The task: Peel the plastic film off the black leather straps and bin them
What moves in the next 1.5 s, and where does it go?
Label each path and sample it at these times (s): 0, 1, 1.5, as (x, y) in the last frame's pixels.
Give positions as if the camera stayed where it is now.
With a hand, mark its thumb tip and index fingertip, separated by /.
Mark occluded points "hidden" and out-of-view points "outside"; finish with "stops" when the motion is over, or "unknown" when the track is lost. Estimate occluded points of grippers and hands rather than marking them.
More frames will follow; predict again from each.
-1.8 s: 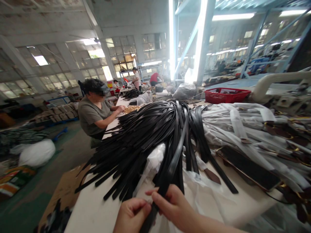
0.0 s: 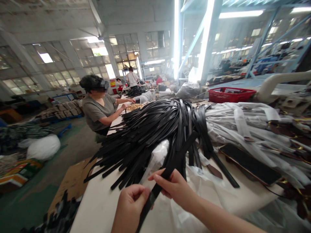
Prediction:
black leather strap: (162, 183) (130, 159) (126, 160)
clear plastic film sleeve: (143, 216) (119, 218) (125, 192)
left hand: (152, 187)/(151, 203) (135, 143)/(132, 152) (127, 128)/(136, 138)
right hand: (155, 172)/(151, 179) (134, 112)/(131, 125) (127, 122)/(127, 129)

